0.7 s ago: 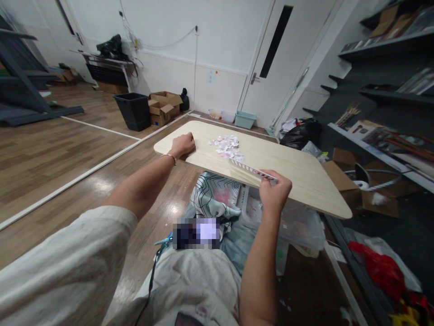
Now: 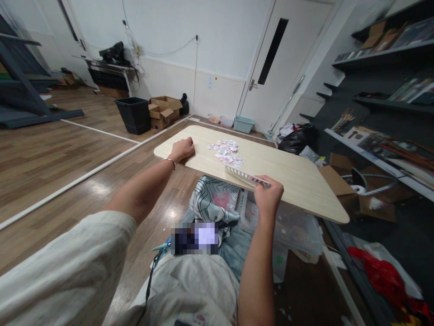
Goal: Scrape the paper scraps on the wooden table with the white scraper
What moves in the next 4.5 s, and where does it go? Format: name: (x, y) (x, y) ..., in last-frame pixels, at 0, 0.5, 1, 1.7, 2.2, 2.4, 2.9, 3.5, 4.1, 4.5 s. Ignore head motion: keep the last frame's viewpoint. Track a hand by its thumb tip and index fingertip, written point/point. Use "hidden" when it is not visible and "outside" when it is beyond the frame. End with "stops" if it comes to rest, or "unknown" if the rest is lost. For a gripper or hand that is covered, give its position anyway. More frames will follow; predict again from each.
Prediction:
white slotted plastic scraper: (247, 177) (252, 179) (259, 174) (257, 176) (273, 188) (286, 197) (277, 183) (263, 177) (271, 179) (286, 191)
right hand: (257, 185)/(250, 179) (263, 186)/(256, 180) (266, 182)/(262, 175) (265, 184)/(260, 177) (283, 196)/(277, 191) (298, 206)/(291, 200) (286, 193)/(280, 185) (271, 185)/(267, 180) (276, 188)/(273, 184) (296, 201)/(291, 195)

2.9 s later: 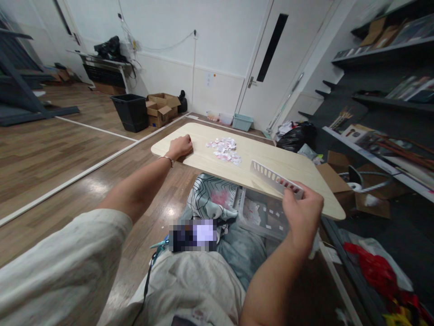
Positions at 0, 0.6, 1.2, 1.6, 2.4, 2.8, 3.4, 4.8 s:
white slotted plastic scraper: (275, 180) (261, 174) (269, 177) (284, 189) (278, 183) (269, 177) (278, 182) (294, 196)
right hand: (284, 190)/(278, 182) (269, 182)/(265, 178) (274, 186)/(271, 181) (293, 198)/(289, 192) (285, 193)/(281, 187) (277, 186)/(274, 182) (285, 193)/(283, 190) (300, 207)/(296, 201)

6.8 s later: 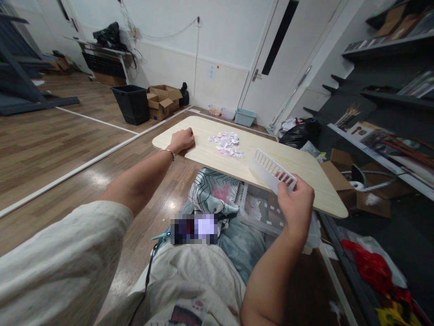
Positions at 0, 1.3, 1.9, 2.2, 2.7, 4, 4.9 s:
white slotted plastic scraper: (273, 172) (281, 178) (304, 195) (269, 168) (260, 168) (254, 170) (249, 170)
right hand: (279, 183)/(276, 179) (290, 188)/(287, 186) (315, 210)/(309, 208) (275, 179)/(271, 175) (266, 176)/(262, 173) (264, 176)/(257, 172) (258, 175)/(253, 170)

